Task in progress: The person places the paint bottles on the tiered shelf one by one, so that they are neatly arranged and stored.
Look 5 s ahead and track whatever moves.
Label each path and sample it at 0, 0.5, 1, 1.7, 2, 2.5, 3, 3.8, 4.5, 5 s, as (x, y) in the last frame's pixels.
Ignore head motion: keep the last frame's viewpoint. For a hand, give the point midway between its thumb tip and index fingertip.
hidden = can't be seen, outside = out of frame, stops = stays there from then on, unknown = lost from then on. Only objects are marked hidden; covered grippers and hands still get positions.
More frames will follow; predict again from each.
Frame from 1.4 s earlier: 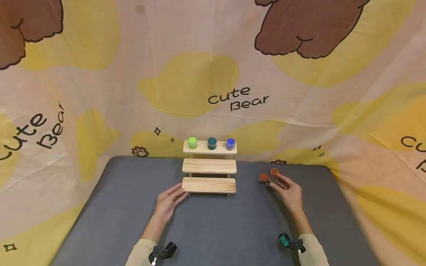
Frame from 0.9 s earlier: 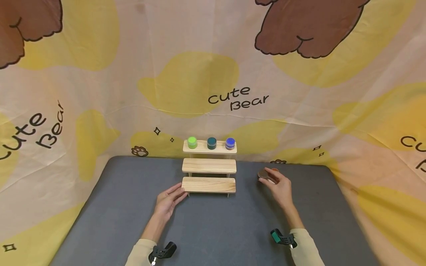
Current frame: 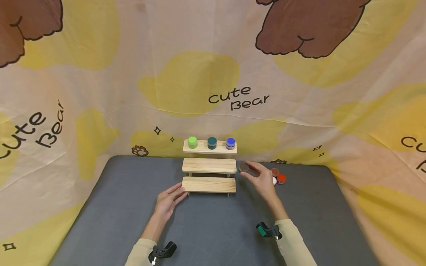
dark brown paint bottle: (244, 168) (229, 168) (217, 168) (201, 165) (198, 164) (189, 160) stops
right hand: (241, 167) (226, 167) (213, 167) (198, 164) (194, 162) (186, 160) (187, 161) (197, 162) (230, 163) (254, 170)

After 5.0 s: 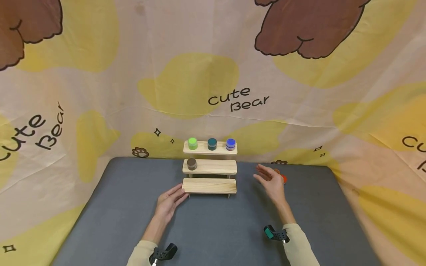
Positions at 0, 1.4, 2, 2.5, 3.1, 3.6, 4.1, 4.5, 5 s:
white paint bottle: hidden (271, 183) (270, 184) (271, 184) (270, 176) (261, 173) (251, 169) (242, 165) (228, 164)
right hand: (254, 171) (270, 182) (268, 184) (269, 184) (268, 175) (258, 172) (249, 168) (240, 164) (225, 163)

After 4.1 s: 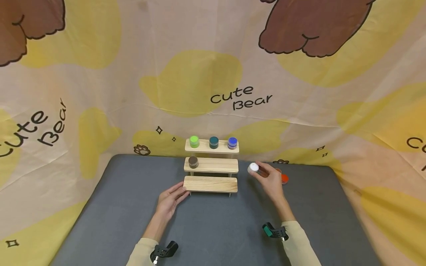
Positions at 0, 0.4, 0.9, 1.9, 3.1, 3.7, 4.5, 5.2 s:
white paint bottle: (253, 168) (244, 164) (230, 163) (213, 163) stops
right hand: (251, 167) (241, 163) (227, 162) (209, 162) (233, 163) (249, 167) (264, 173) (262, 177)

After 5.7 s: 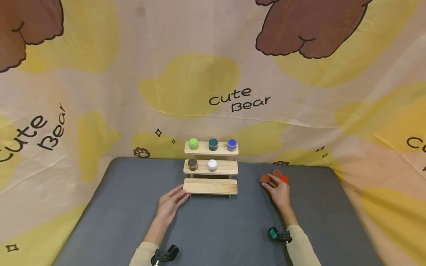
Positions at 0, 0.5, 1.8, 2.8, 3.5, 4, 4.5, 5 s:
reddish-brown paint bottle: (265, 179) (265, 177) (251, 171) (236, 165) (231, 165) stops
right hand: (263, 179) (263, 177) (249, 171) (234, 165) (229, 165) (230, 165) (242, 167) (259, 170)

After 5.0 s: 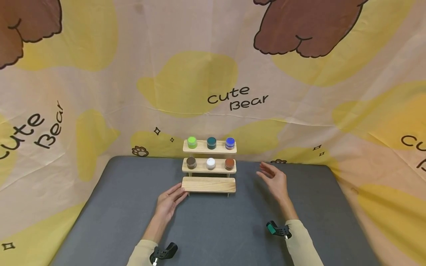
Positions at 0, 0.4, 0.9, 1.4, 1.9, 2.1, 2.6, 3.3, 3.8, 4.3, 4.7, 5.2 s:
bright red-orange paint bottle: (281, 178) (281, 178) (281, 178) (281, 177) (281, 178) (280, 179) (278, 178) (270, 178) (260, 180) (249, 179) (240, 178) (234, 179)
right hand: (257, 168) (270, 172) (279, 175) (280, 177) (280, 178) (279, 179) (276, 178) (268, 177) (257, 180) (247, 179) (236, 178) (231, 178)

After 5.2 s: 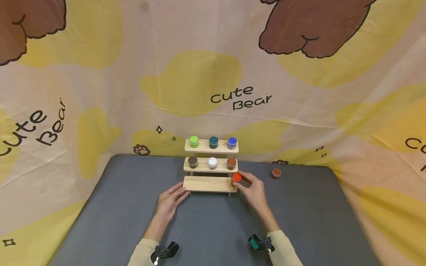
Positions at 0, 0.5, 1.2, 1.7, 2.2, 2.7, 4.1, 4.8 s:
bright red-orange paint bottle: (236, 179) (225, 182) (206, 184) (202, 183) stops
right hand: (233, 178) (222, 183) (202, 184) (198, 182) (198, 182) (200, 182) (260, 168) (275, 169)

